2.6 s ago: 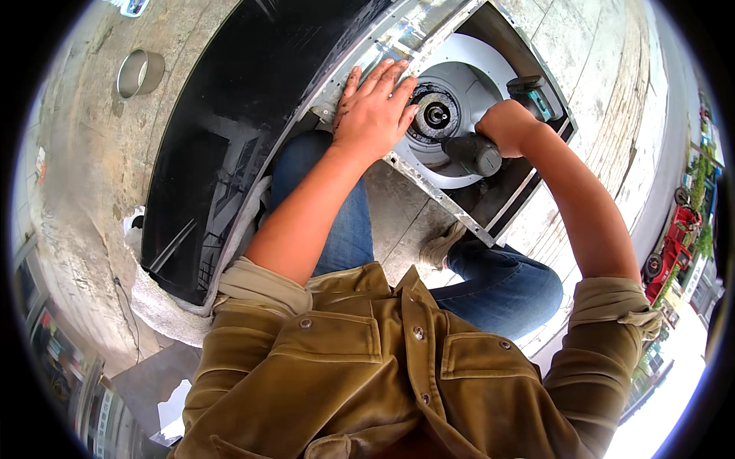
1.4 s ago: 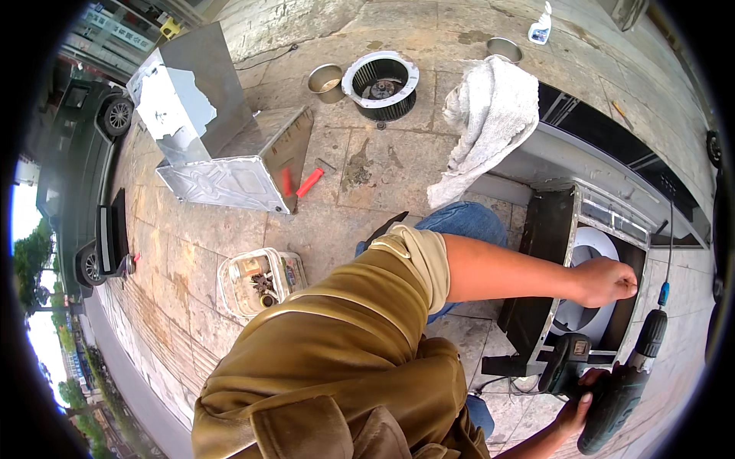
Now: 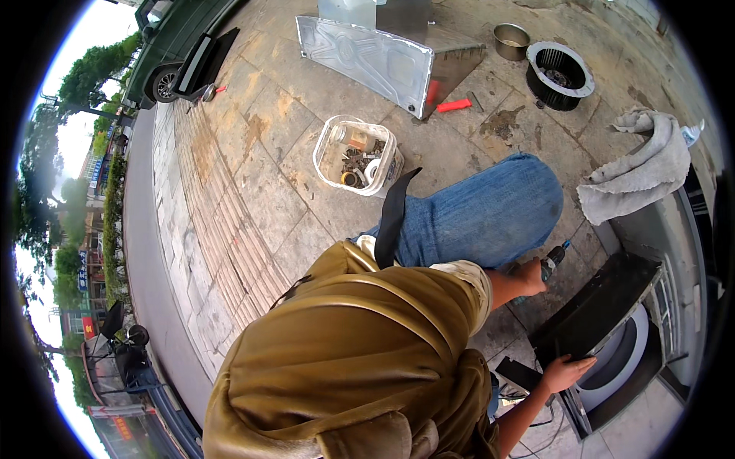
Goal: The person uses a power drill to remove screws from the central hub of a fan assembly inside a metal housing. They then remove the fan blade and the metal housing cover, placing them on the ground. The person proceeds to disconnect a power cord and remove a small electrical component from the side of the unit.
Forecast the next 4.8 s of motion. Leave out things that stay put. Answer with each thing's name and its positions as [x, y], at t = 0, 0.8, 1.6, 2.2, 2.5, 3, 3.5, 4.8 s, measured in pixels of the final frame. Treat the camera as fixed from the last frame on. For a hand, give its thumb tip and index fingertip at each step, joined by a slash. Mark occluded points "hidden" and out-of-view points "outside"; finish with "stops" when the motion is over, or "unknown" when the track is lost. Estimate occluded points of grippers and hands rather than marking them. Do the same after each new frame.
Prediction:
cordless power drill: [542, 271] [539, 270] [514, 279] stops
red-handled screwdriver: hidden hidden hidden [364, 148] [364, 148] [445, 156] [625, 202] hidden
left hand: [540, 286]/[533, 264] [539, 288]/[547, 255] [344, 166]/[352, 163] [359, 191]/[356, 183] [346, 175]/[347, 174] [365, 158]/[366, 154] [611, 184]/[622, 178] [581, 326]/[580, 327]
right hand: [572, 354]/[595, 355] [569, 349]/[593, 354] [572, 356]/[594, 353] [574, 370]/[596, 367] [572, 373]/[595, 370] [566, 362]/[590, 367] [590, 389]/[592, 408] [589, 400]/[592, 417]

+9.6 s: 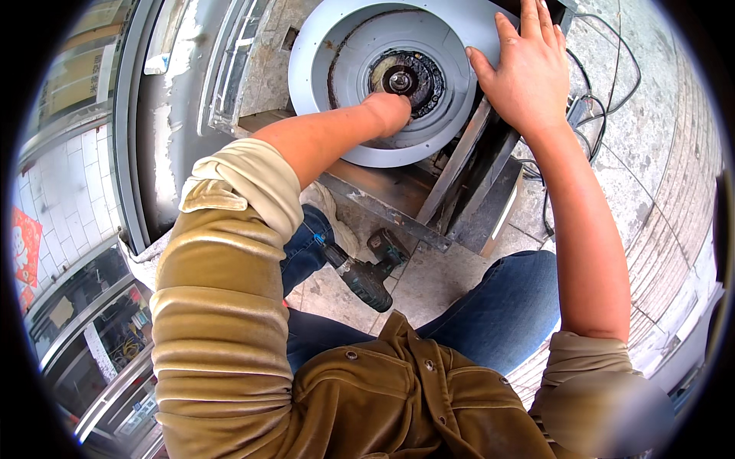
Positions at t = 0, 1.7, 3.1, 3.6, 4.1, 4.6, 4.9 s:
left hand: [409, 115]/[399, 108] [412, 122]/[414, 116] [418, 119]/[404, 115] [405, 117]/[404, 114] [351, 84]/[354, 84] [354, 98]/[358, 100] [358, 100]/[359, 102]

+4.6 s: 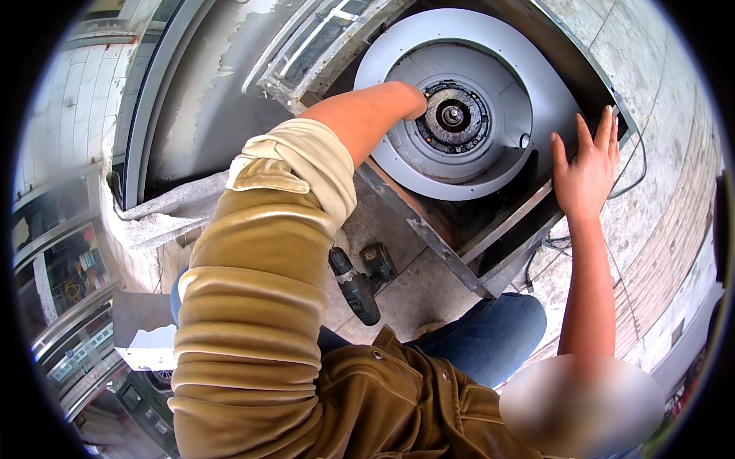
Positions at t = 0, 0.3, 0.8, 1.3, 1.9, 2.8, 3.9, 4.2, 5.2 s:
left hand: [399, 111]/[398, 113] [401, 115]/[399, 115] [412, 117]/[403, 123] [409, 120]/[402, 115] [438, 85]/[434, 80] [440, 82]/[441, 83] [481, 114]/[478, 109] [484, 121]/[477, 117] [493, 119]/[481, 109]

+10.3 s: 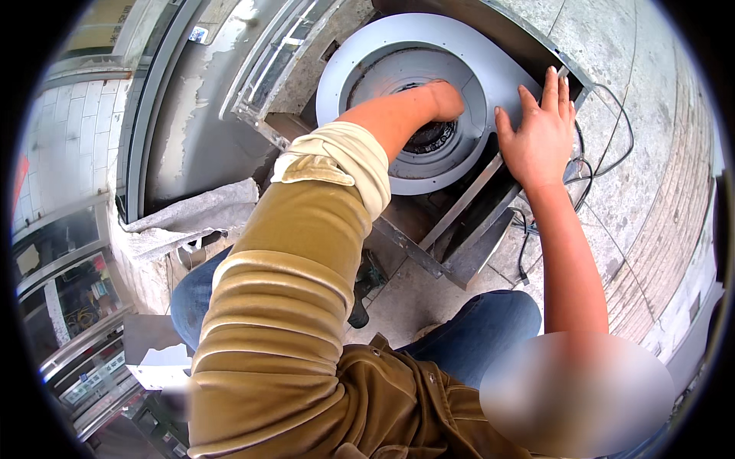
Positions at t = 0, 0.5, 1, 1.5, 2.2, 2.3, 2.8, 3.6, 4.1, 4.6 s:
cordless power drill: [363, 293] [363, 293] [363, 293] [363, 293] [347, 289] [335, 296] [237, 286] [185, 348] stops
red-handled screwdriver: hidden [136, 183] [154, 294] hidden hidden hidden hidden hidden hidden hidden
white towel: [189, 220] [189, 220] [182, 261] hidden hidden hidden [249, 339] stops
range hood with metal fan housing: [356, 94] [356, 94] [356, 94] [356, 94] [356, 94] [356, 94] [356, 94] [356, 94] [339, 70] [340, 73]
left hand: [453, 120]/[448, 111] [155, 188]/[140, 178] [160, 296]/[151, 294] [226, 323]/[217, 311] [348, 268]/[340, 269] [327, 266]/[328, 268] [235, 260]/[235, 264] [139, 238]/[126, 236] [146, 172]/[126, 154] [148, 168]/[128, 150]
right hand: [506, 110]/[526, 89] [520, 102]/[537, 81] [515, 95]/[533, 75] [511, 95]/[528, 74] [512, 93]/[526, 71] [515, 93]/[527, 71] [516, 101]/[531, 77] [518, 105]/[540, 76] [500, 176]/[509, 167] [512, 168]/[511, 175]

